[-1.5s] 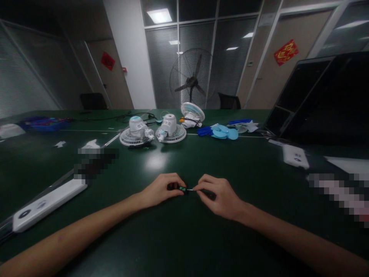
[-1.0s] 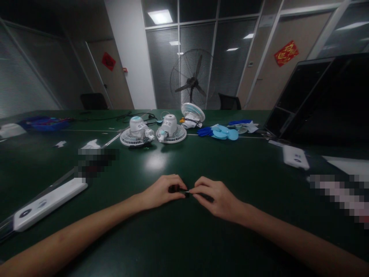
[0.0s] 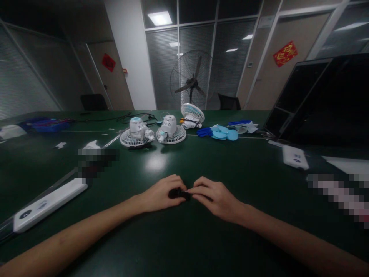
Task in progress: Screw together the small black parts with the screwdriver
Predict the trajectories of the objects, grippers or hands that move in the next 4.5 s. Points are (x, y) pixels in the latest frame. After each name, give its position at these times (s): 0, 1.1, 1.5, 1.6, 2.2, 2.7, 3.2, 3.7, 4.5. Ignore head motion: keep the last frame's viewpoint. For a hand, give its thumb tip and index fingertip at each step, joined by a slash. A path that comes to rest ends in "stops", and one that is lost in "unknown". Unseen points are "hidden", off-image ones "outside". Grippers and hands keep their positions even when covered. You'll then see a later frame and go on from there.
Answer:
small black part: (180, 193) (133, 151) hidden hidden hidden hidden hidden hidden hidden
small black part: hidden hidden hidden hidden hidden hidden hidden (137, 151) (179, 190)
left hand: (185, 202)/(188, 196) (135, 155)/(134, 152) (132, 152)/(131, 149) (132, 152)/(130, 148) (133, 151)/(132, 148) (136, 151)/(134, 150) (136, 152)/(136, 150) (137, 152)/(137, 151) (182, 196)/(183, 191)

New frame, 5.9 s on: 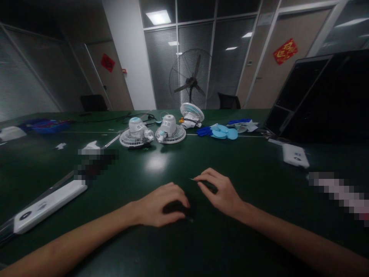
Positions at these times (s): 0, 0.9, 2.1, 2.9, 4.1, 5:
small screwdriver: (202, 182) (203, 184) (201, 185) (201, 185) (195, 192) (199, 187)
small black part: (186, 215) (137, 155) hidden hidden hidden hidden
small black part: hidden hidden hidden (139, 155) (179, 190) (174, 182)
left hand: (183, 218)/(188, 211) (137, 157)/(139, 151) (138, 155)/(137, 154) (139, 155)/(138, 153) (182, 196)/(184, 192) (168, 183)/(174, 180)
right hand: (201, 185)/(194, 181) (200, 187)/(194, 183) (200, 187)/(193, 184) (200, 188)/(193, 184) (197, 196)/(189, 193) (198, 192)/(190, 186)

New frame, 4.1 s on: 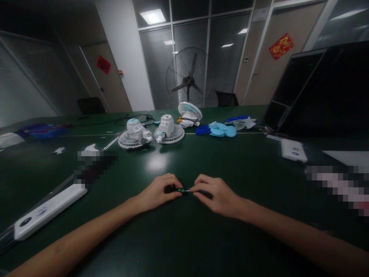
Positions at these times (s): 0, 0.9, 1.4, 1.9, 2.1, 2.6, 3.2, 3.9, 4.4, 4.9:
small screwdriver: (195, 192) (198, 186) (198, 188) (197, 188) (198, 188) (197, 188) (197, 189) (191, 191) (198, 184) (198, 184)
small black part: (178, 190) (173, 182) (139, 155) hidden hidden hidden hidden hidden hidden hidden
small black part: hidden hidden hidden hidden hidden (139, 155) (177, 187) (180, 192) stops
left hand: (181, 196)/(184, 192) (167, 183)/(174, 180) (139, 159)/(139, 154) (133, 159)/(131, 159) (136, 153)/(134, 153) (139, 155)/(137, 152) (177, 190)/(178, 186) (183, 199)/(184, 194) (180, 198)/(187, 180) (181, 197)/(184, 189)
right hand: (196, 195)/(189, 193) (197, 191)/(190, 185) (197, 192)/(189, 187) (197, 192)/(190, 187) (197, 192)/(190, 187) (197, 192)/(189, 187) (196, 192)/(189, 189) (195, 194)/(188, 190) (198, 187)/(190, 183) (197, 188)/(190, 183)

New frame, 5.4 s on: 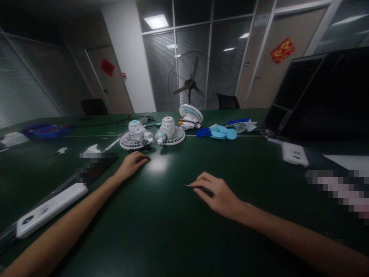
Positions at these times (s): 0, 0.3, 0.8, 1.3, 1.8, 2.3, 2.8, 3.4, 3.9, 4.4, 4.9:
small screwdriver: (198, 187) (198, 187) (198, 187) (198, 188) (198, 188) (198, 189) (198, 188) (198, 187) (197, 192) (194, 193) (194, 194)
small black part: (147, 158) (138, 157) hidden hidden hidden hidden hidden hidden hidden hidden hidden
small black part: hidden hidden hidden hidden hidden hidden (138, 158) (166, 173) (180, 192) stops
left hand: (148, 160)/(148, 159) (136, 160)/(138, 157) (132, 158)/(133, 156) (135, 155)/(134, 153) (135, 157)/(137, 156) (135, 160)/(140, 158) (133, 161)/(140, 157) (156, 172)/(163, 168) (176, 198)/(186, 183) (180, 198)/(187, 178) (180, 198)/(188, 177)
right hand: (197, 192)/(189, 186) (197, 191)/(190, 186) (197, 192)/(190, 187) (197, 192)/(189, 187) (197, 193)/(189, 187) (197, 193)/(190, 188) (197, 193)/(189, 188) (196, 192)/(189, 187) (198, 194)/(192, 193) stops

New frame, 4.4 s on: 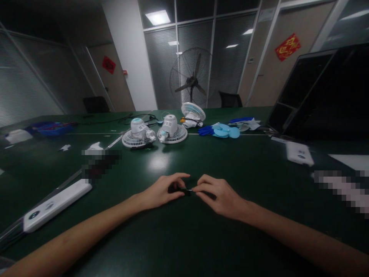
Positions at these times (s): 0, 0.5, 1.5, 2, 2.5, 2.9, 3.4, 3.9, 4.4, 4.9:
small black part: (184, 191) (184, 191) (180, 186) (180, 183) (139, 152) hidden hidden hidden hidden hidden
small black part: hidden hidden hidden hidden hidden hidden hidden (141, 152) (174, 181) (182, 191)
left hand: (183, 196)/(190, 176) (183, 196)/(191, 175) (181, 192)/(188, 175) (175, 186)/(185, 176) (142, 155)/(141, 148) (132, 164)/(134, 160) (137, 152)/(135, 151) (142, 155)/(140, 152) (177, 185)/(178, 182) (186, 198)/(188, 193)

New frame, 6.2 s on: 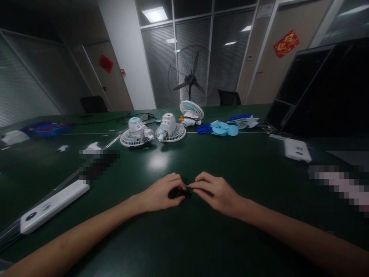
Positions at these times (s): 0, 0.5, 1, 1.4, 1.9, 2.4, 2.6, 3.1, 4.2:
small black part: (182, 192) (145, 156) (136, 153) hidden hidden hidden hidden hidden hidden
small black part: hidden hidden hidden hidden (137, 152) (145, 157) (164, 172) (180, 189) (142, 155)
left hand: (183, 201)/(186, 194) (145, 158)/(147, 156) (133, 153)/(131, 152) (135, 152)/(134, 150) (137, 152)/(137, 152) (146, 159)/(147, 156) (165, 175)/(168, 172) (181, 194)/(187, 190) (145, 157)/(145, 155)

